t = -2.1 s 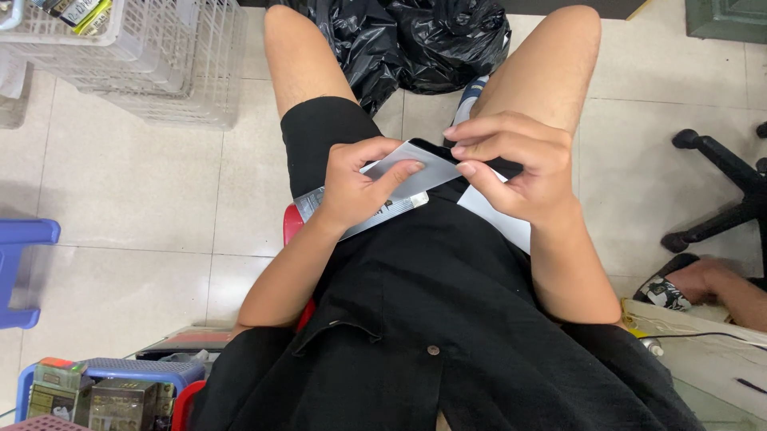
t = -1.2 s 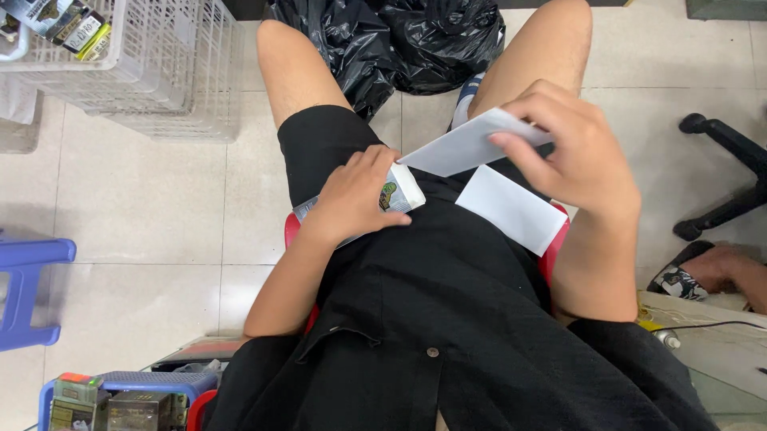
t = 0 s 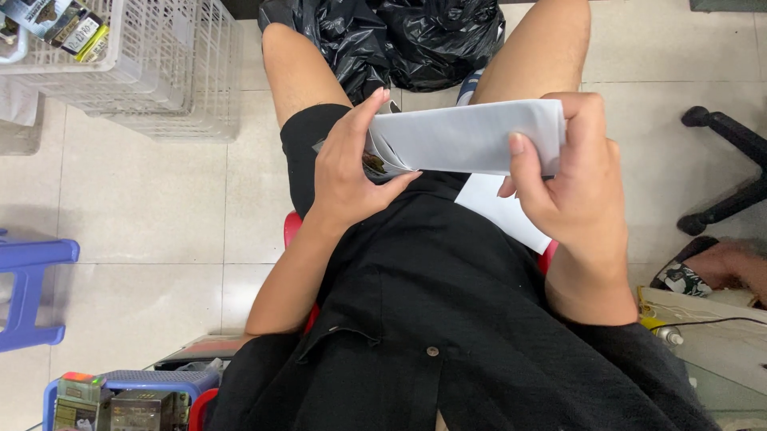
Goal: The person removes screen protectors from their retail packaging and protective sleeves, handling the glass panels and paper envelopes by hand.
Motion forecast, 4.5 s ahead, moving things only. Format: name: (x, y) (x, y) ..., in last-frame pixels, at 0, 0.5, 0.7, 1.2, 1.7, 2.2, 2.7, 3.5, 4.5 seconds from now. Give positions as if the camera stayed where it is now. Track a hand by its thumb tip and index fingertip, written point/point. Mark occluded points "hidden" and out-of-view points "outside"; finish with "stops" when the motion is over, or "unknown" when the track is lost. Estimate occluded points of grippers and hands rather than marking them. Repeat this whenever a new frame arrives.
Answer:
silver screen protector box labelled XS MAX: (366, 156) (366, 155) (368, 153) (395, 172) (366, 195) (320, 216) stops
white paper sleeve: (467, 139) (466, 138) (457, 143) (417, 160) hidden hidden hidden hidden hidden
white paper sleeve: (503, 212) (503, 212) (503, 212) (503, 212) (506, 200) (480, 230) (431, 212) (440, 218) (429, 211)
left hand: (414, 169)/(378, 92) (419, 169)/(375, 86) (420, 171)/(374, 84) (431, 198)/(409, 109) (396, 224)/(396, 138) (451, 270)/(476, 187) (435, 258)/(470, 205) (434, 255)/(459, 205) (428, 252)/(455, 194)
right hand: (509, 139)/(535, 120) (513, 132)/(540, 124) (502, 137)/(530, 118) (485, 182)/(487, 91) (515, 224)/(538, 173) (488, 228)/(491, 189) (466, 203)/(468, 170) (495, 208)/(481, 179) (466, 191)/(459, 178)

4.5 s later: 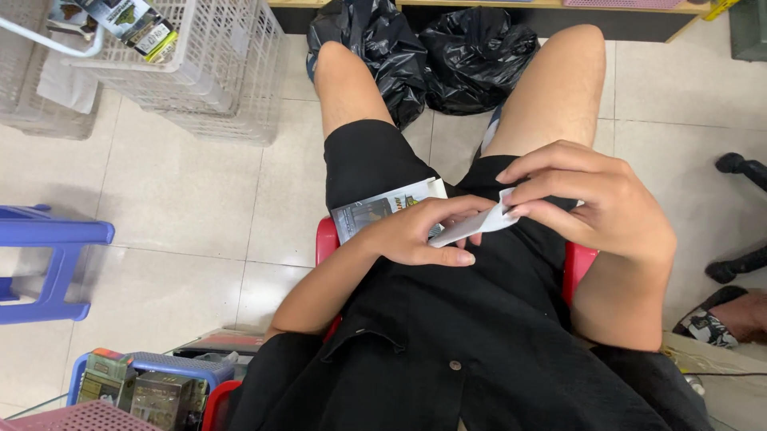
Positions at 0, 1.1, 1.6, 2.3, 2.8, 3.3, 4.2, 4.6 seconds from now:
white paper sleeve: (476, 223) (409, 142) (364, 111) (374, 122) (407, 131) (435, 145) (454, 187) (442, 189)
black glass screen protector with pull tab: hidden (443, 189) (405, 158) (408, 165) (431, 183) (450, 199) (566, 177) (613, 165)
left hand: (470, 263)/(501, 210) (393, 191)/(476, 195) (354, 146)/(423, 139) (369, 152)/(420, 151) (399, 160)/(455, 178) (420, 182)/(468, 208) (443, 180)/(440, 171) (444, 189)/(435, 163)
right hand: (517, 206)/(513, 193) (508, 180)/(527, 114) (398, 287)/(374, 246) (410, 290)/(374, 211) (472, 217)/(422, 143) (485, 159)/(464, 92) (602, 174)/(609, 161) (734, 170)/(744, 138)

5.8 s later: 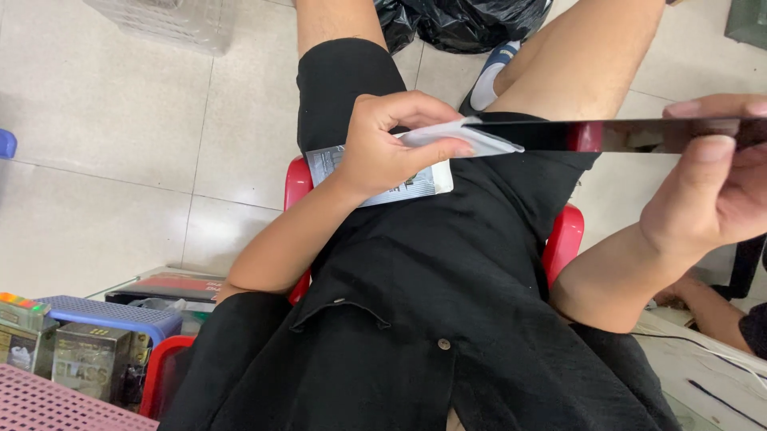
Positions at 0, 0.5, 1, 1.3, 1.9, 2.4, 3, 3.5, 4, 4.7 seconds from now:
silver screen protector box labelled XS MAX: (383, 180) (383, 180) (383, 180) (383, 180) (383, 180) (384, 170) (411, 117) (420, 123) (441, 127) (440, 132)
white paper sleeve: (455, 139) (462, 150) (464, 145) (474, 144) (460, 148) (576, 104) (546, 101) (530, 96) (474, 117) hidden
black glass screen protector with pull tab: (611, 135) (595, 132) (554, 129) (506, 137) hidden hidden hidden hidden hidden hidden
left hand: (464, 147)/(458, 128) (468, 151)/(462, 137) (463, 143)/(457, 129) (461, 143)/(460, 127) (456, 147)/(455, 134) (417, 206)/(445, 127) (457, 138)/(428, 20) (459, 154)/(450, 29) (471, 169)/(463, 41) (467, 170)/(488, 80)
right hand: (727, 145)/(698, 138) (676, 127)/(738, 101) (594, 128)/(608, 112) (522, 153)/(526, 131) (471, 170)/(487, 106) (613, 93)/(645, 91) (608, 118)/(662, 100) (579, 88)/(600, 75) (502, 180)/(528, 85) (464, 146)/(491, 68)

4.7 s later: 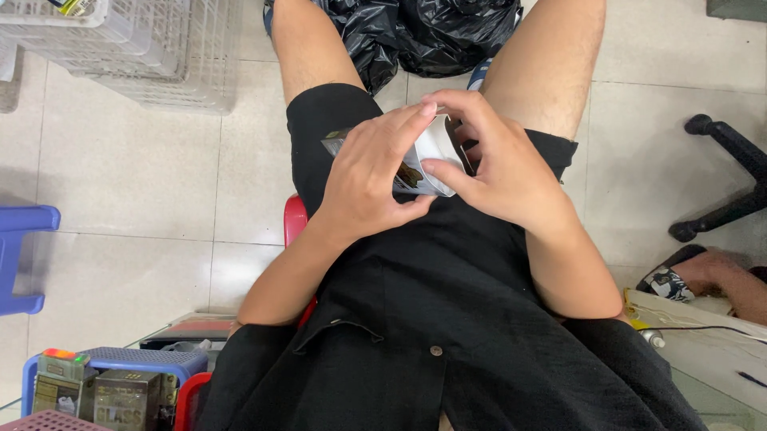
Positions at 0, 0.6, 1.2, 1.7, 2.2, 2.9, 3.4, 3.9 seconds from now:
silver screen protector box labelled XS MAX: (407, 158) (402, 149) (398, 142) (400, 140) (400, 142) (404, 161) (405, 156) (425, 62)
left hand: (433, 189)/(425, 109) (427, 181)/(407, 104) (431, 163)/(406, 109) (429, 160)/(402, 111) (426, 160)/(400, 111) (423, 169)/(412, 127) (415, 169)/(399, 100) (401, 83)/(394, 58)
right hand: (422, 167)/(430, 100) (433, 169)/(422, 90) (430, 127)/(416, 97) (424, 123)/(414, 96) (437, 112)/(402, 97) (417, 121)/(412, 105) (412, 112)/(417, 90) (499, 11)/(478, 27)

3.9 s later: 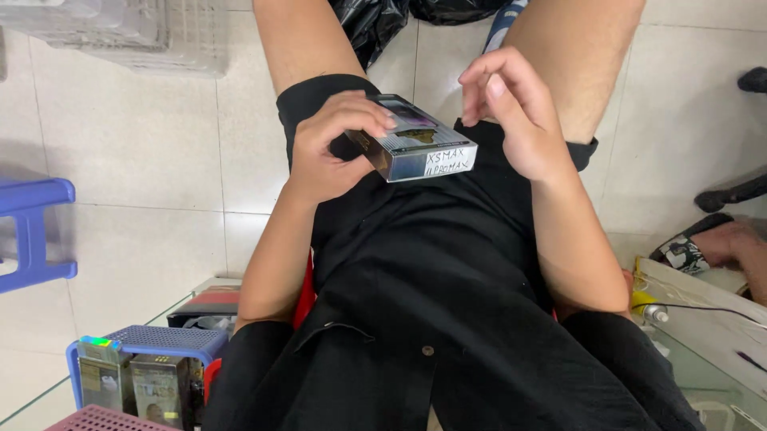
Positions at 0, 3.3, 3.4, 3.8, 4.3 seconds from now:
left hand: (386, 147)/(376, 131) outside outside outside unknown
right hand: (489, 83)/(468, 89) outside outside outside (26, 245)/outside

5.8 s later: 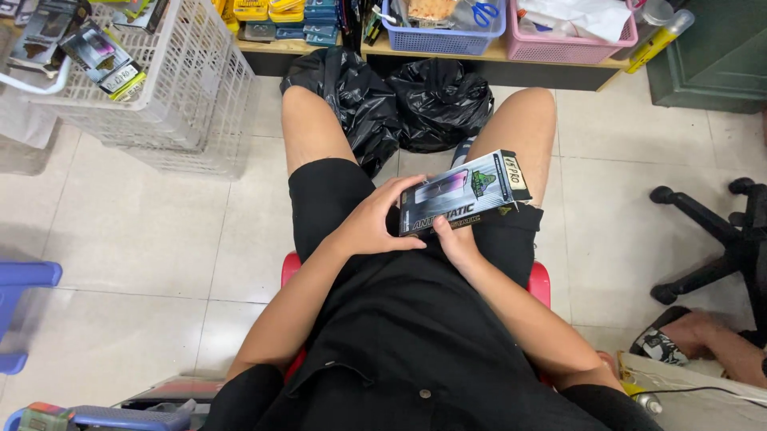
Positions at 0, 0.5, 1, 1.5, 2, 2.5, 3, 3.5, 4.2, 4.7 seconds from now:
anti-static screen protector box labelled 15 PRO: (464, 194) (426, 193) (428, 192) (337, 164) (320, 152) (394, 146) (379, 222) (365, 220) (371, 167) (323, 157)
left hand: (421, 249)/(422, 174) (398, 224)/(361, 154) (395, 228)/(387, 137) (445, 214)/(448, 196) (443, 214)/(444, 196) (400, 174)/(410, 173) (354, 229)/(408, 219) (350, 236)/(398, 191) (367, 184)/(404, 151) (316, 183)/(361, 122)
right hand: (440, 214)/(436, 186) (529, 183)/(458, 154) (459, 199)/(445, 176) (408, 163)/(427, 123) (365, 144)/(377, 103) (434, 147)/(456, 101) (447, 197)/(430, 162) (447, 209)/(435, 199) (452, 160)/(426, 138) (468, 164)/(460, 150)

